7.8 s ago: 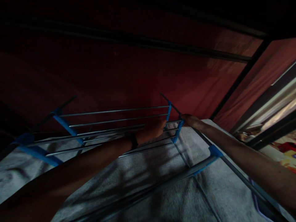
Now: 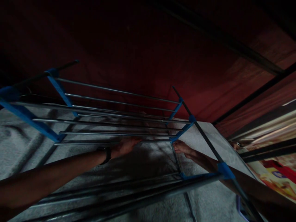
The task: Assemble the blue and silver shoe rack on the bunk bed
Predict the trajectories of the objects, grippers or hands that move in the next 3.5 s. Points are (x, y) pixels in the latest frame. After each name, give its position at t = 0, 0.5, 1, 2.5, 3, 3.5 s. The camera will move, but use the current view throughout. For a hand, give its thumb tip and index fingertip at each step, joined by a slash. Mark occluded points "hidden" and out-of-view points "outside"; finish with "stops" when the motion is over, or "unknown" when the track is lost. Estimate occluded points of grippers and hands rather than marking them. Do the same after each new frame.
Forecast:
silver metal rod: hidden (126, 144) (118, 149) (132, 144) stops
blue and silver shoe rack: (123, 136) (124, 139) (122, 143) stops
right hand: (174, 147)/(173, 145) (192, 128)/(186, 132) (156, 153)/(149, 150) (118, 148)/(116, 147) stops

